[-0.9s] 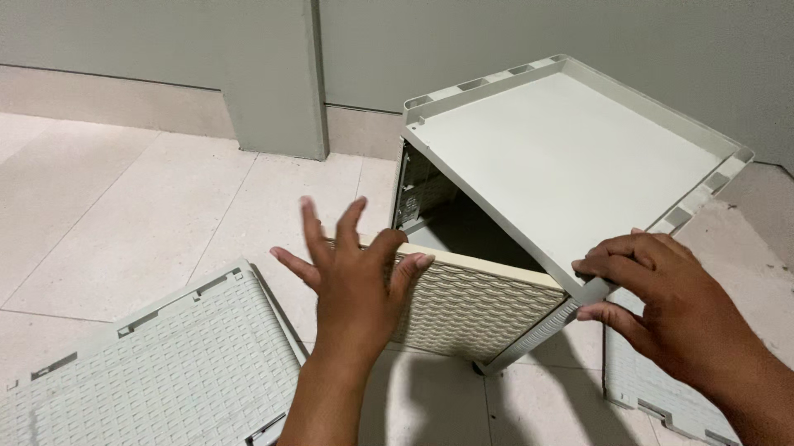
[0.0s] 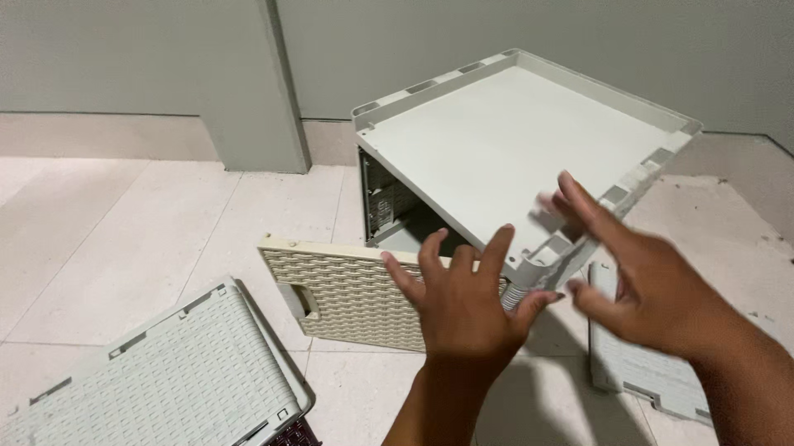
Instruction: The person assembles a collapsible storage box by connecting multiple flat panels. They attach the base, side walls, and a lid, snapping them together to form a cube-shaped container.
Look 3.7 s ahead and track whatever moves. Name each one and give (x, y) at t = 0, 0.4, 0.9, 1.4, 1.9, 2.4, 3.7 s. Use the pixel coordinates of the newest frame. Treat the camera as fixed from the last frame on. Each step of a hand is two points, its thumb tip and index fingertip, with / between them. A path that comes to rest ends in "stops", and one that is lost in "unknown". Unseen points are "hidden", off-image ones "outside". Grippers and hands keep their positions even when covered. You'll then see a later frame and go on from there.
grey plastic storage box: (511, 186) (528, 187) (530, 206) (520, 219) (520, 219) (521, 220) (508, 229)
beige woven door panel: (366, 297) (375, 301) (339, 283) (280, 255) (267, 257) (291, 245) (318, 158)
left hand: (551, 299)/(503, 231) (556, 296)/(515, 239) (510, 303)/(478, 235) (428, 314)/(410, 237) (422, 319)/(391, 217) (403, 301)/(370, 260) (404, 264)/(362, 203)
right hand: (568, 285)/(566, 192) (625, 263)/(599, 198) (587, 282)/(574, 208) (504, 316)/(506, 219) (613, 263)/(632, 209) (758, 217)/(688, 208) (634, 330)/(656, 292)

